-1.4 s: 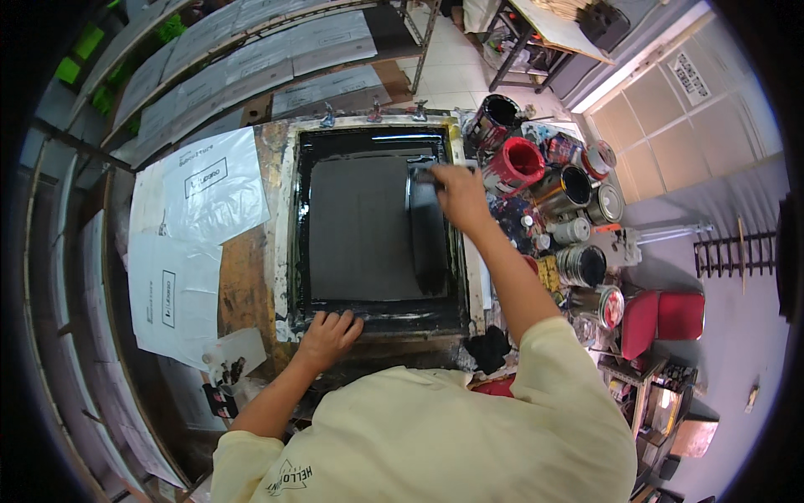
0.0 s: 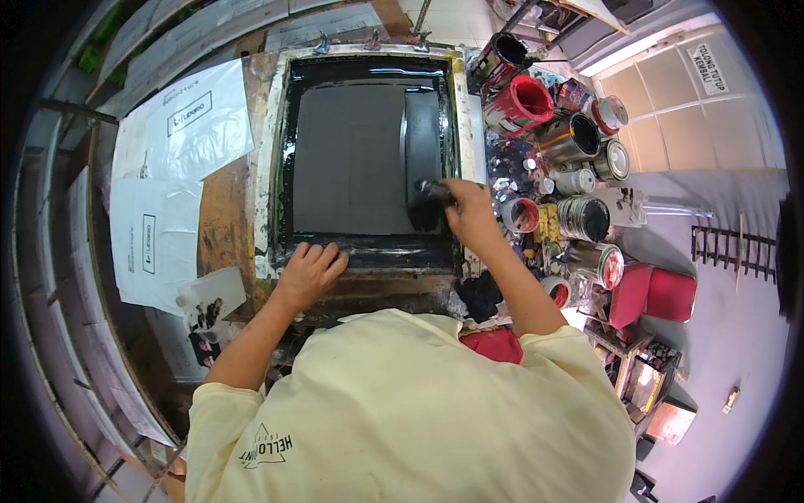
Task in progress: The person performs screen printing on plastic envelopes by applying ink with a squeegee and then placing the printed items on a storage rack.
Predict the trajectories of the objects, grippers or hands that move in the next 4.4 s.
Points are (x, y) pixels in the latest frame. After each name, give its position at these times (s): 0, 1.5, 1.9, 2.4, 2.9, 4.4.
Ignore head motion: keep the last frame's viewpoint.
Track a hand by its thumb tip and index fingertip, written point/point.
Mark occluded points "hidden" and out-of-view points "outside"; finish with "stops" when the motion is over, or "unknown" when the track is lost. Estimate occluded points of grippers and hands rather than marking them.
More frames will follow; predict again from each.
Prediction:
small ink-stained squeegee: (431, 194) (418, 216) (418, 216) (412, 158) (411, 82) (381, 229)
right hand: (453, 204)/(444, 180) (428, 234)/(419, 213) (427, 231)/(418, 214) (425, 163)/(417, 145) (427, 86)/(416, 83) (390, 244)/(392, 226)

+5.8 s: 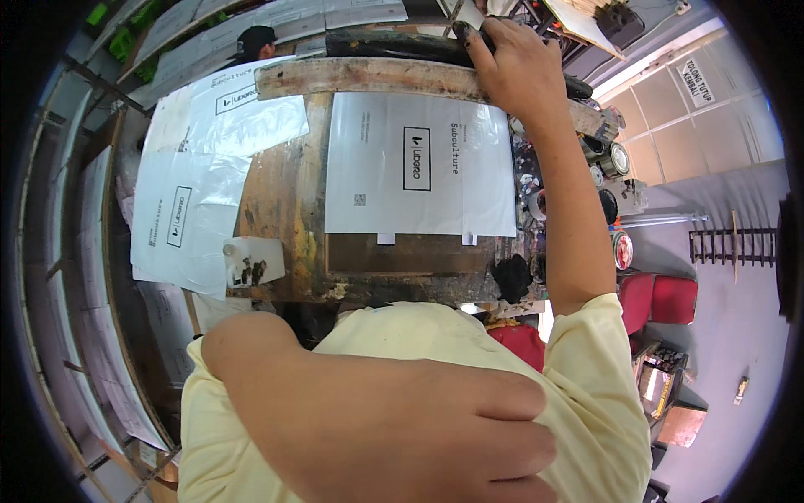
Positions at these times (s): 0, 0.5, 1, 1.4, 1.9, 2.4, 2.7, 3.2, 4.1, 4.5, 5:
wooden screen printing frame: (421, 69) (413, 68) (412, 63) (412, 57) (409, 59) (409, 55) (418, 56) (427, 61) (412, 68) (420, 74) (413, 75)
small ink-stained squeegee: (470, 23) (475, 36) (476, 31) (478, 31) (468, 27) (474, 17) (492, 17) (496, 29) (511, 59) (521, 68) (516, 72)
white plastic envelope with logo and QR code: (418, 163) (418, 163) (418, 163) (416, 160) (415, 166) (426, 158) (419, 137) (292, 111) (183, 148) (185, 150) (180, 158)
left hand: outside outside/(458, 489) (415, 294)/(402, 270) (372, 190)/(347, 166) (380, 181)/(343, 166) (371, 158)/(361, 142) (343, 117)/(345, 113) (206, 101)/(207, 94) (161, 206)/(151, 209) (161, 205)/(149, 212) (170, 203)/(149, 202)
right hand: (469, 37)/(485, 23) (474, 35)/(493, 37) (480, 33)/(498, 38) (480, 31)/(497, 31) (471, 29)/(493, 34) (476, 18)/(496, 20) (491, 20)/(504, 10) (500, 31)/(511, 24) (514, 61)/(523, 48) (520, 71)/(530, 55) (511, 72)/(522, 58)

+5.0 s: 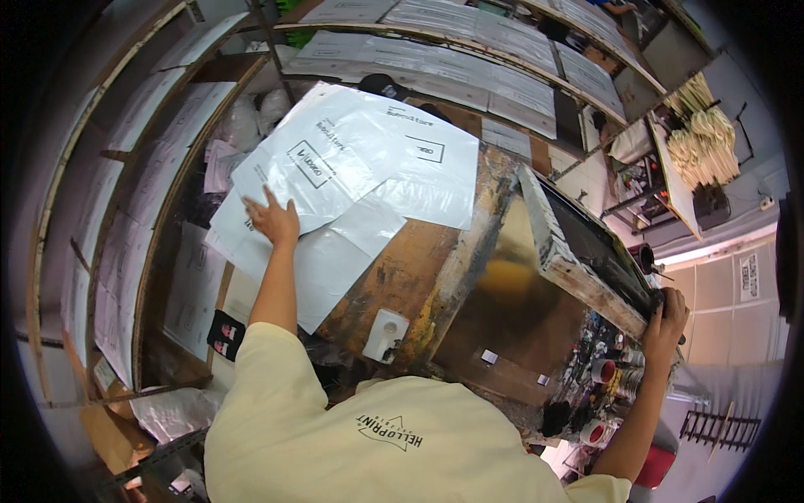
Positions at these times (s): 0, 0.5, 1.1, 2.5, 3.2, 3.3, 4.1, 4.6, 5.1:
wooden screen printing frame: (588, 249) (598, 248) (615, 246) (630, 254) (630, 257) (632, 258) (635, 261) (617, 248) (618, 235)
small ink-stained squeegee: (658, 298) (663, 283) (669, 259) (670, 248) (669, 247) (669, 244) (673, 249) (671, 245) (670, 241)
white plastic envelope with logo: (425, 161) (421, 159) (438, 176) (502, 264) (515, 276) (514, 275) (532, 296) stops
left hand: (289, 204)/(266, 188) (435, 228)/(433, 227) (475, 245)/(479, 235) (513, 312)/(530, 281) (540, 314)/(551, 285) (544, 318)/(554, 290) (541, 356)/(557, 332) (523, 402)/(537, 363) (517, 402)/(534, 365)
right hand: (657, 300)/(665, 286) (662, 290)/(670, 274) (674, 264)/(680, 257) (669, 254)/(673, 253) (668, 256)/(674, 247) (668, 255)/(675, 243) (674, 256)/(676, 259) (679, 257)/(676, 259) (671, 251)/(677, 240)

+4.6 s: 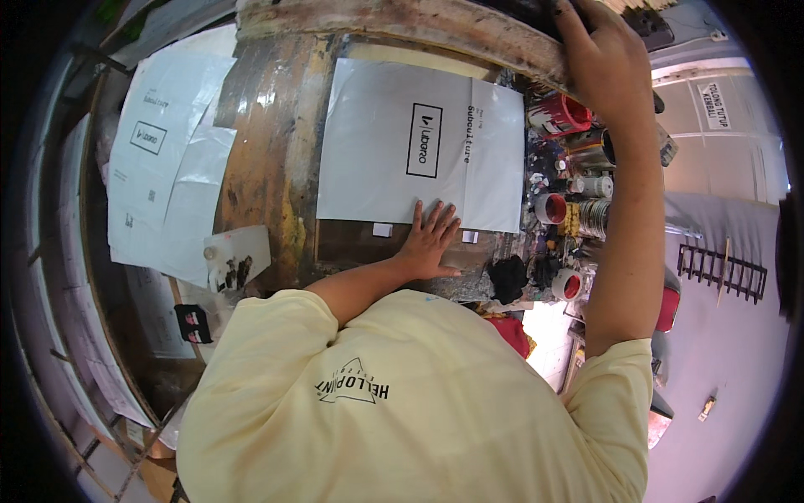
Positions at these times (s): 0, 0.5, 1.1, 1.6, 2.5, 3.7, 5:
wooden screen printing frame: (433, 19) (443, 9) (450, 16) (458, 21) (453, 13) (458, 4) outside
white plastic envelope with logo: (191, 195) (191, 195) (191, 195) (191, 195) (201, 211) (67, 295) (408, 193)
left hand: (458, 273)/(459, 221) (452, 274)/(456, 224) (416, 275)/(408, 247) (154, 196)/(156, 191) (166, 257)/(170, 268) (25, 242)/(30, 248) (459, 84)/(437, 98)
right hand: outside/(570, 12) outside (562, 7)/outside (574, 14)/(575, 1) (586, 20)/(589, 21) (578, 23)/(576, 1) outside

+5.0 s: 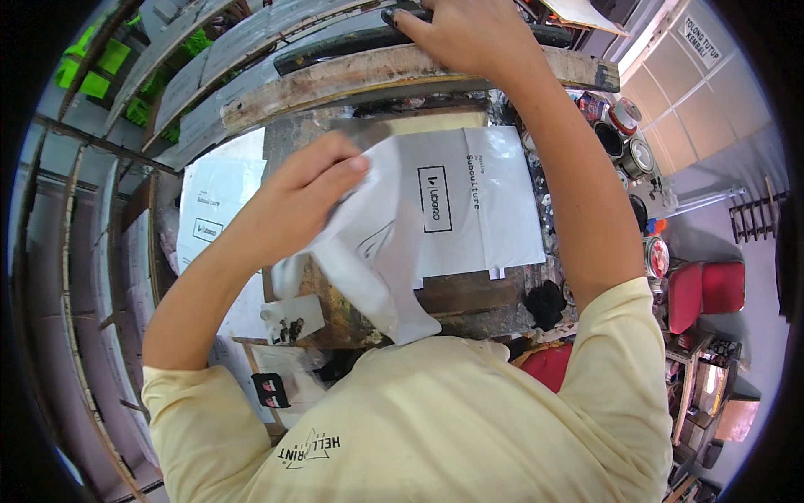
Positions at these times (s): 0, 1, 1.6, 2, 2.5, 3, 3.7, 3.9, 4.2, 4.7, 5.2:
wooden screen printing frame: (402, 63) (408, 71) (398, 74) (400, 78) (393, 78) (395, 76) (395, 78) (390, 80) (382, 82) (394, 78) (423, 117)
small ink-stained squeegee: (404, 13) (408, 10) (391, 13) (416, 26) (413, 23) hidden hidden hidden hidden hidden (428, 56)
white plastic envelope with logo: (367, 245) (329, 209) (351, 202) (354, 203) (438, 202) stops
left hand: (359, 164)/(356, 177) (292, 142)/(291, 139) (441, 202)/(429, 174) (442, 198)/(437, 180) (521, 255)/(519, 225) (476, 256)/(474, 230) (479, 258)/(476, 230) (481, 279)/(476, 247) (486, 297)/(477, 254) (476, 273)/(465, 242) (433, 140)/(422, 35)
right hand: (404, 10)/(442, 14) (405, 21)/(448, 25) (407, 20)/(446, 23) (410, 26)/(450, 32) (409, 26)/(449, 26) (407, 23)/(448, 24) (408, 27)/(449, 28) (408, 27)/(449, 28) (410, 21)/(443, 26) (411, 29)/(450, 31) (416, 72)/(442, 61)

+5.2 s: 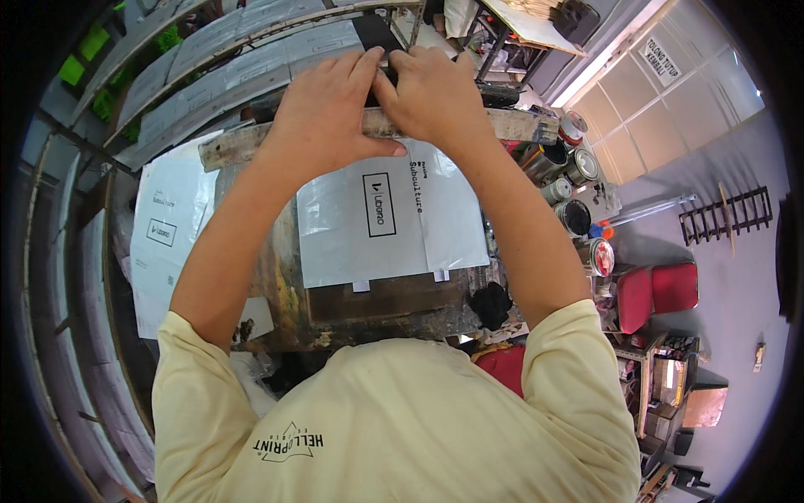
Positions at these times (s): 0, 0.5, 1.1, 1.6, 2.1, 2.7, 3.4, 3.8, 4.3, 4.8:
wooden screen printing frame: (377, 119) (386, 123) (378, 133) (360, 116) (361, 97) (358, 97) (358, 99) (362, 104) (365, 104) (346, 111)
small ink-stained squeegee: (387, 65) (407, 30) (422, 45) (404, 47) (396, 43) (396, 43) (394, 47) (390, 52) (397, 50) (402, 59)
white plastic envelope with logo: (384, 207) (384, 207) (384, 207) (384, 207) (383, 205) (382, 206) (383, 206) (384, 206) (383, 206) (366, 198)
left hand: (384, 141)/(384, 46) (399, 140)/(409, 26) (405, 152)/(403, 40) (378, 289)/(352, 253) (365, 290)/(329, 266) (367, 289)/(328, 267) (319, 271)/(301, 262) (313, 269)/(308, 268) (313, 239)/(310, 241) (266, 202)/(265, 204)
right hand: (374, 79)/(399, 70) (398, 82)/(402, 64) (396, 89)/(400, 77) (393, 71)/(403, 66) (398, 56)/(405, 48) (403, 61)/(407, 56) (396, 58)/(404, 50) (390, 63)/(401, 59) (396, 69)/(403, 72) (399, 69)/(407, 63)

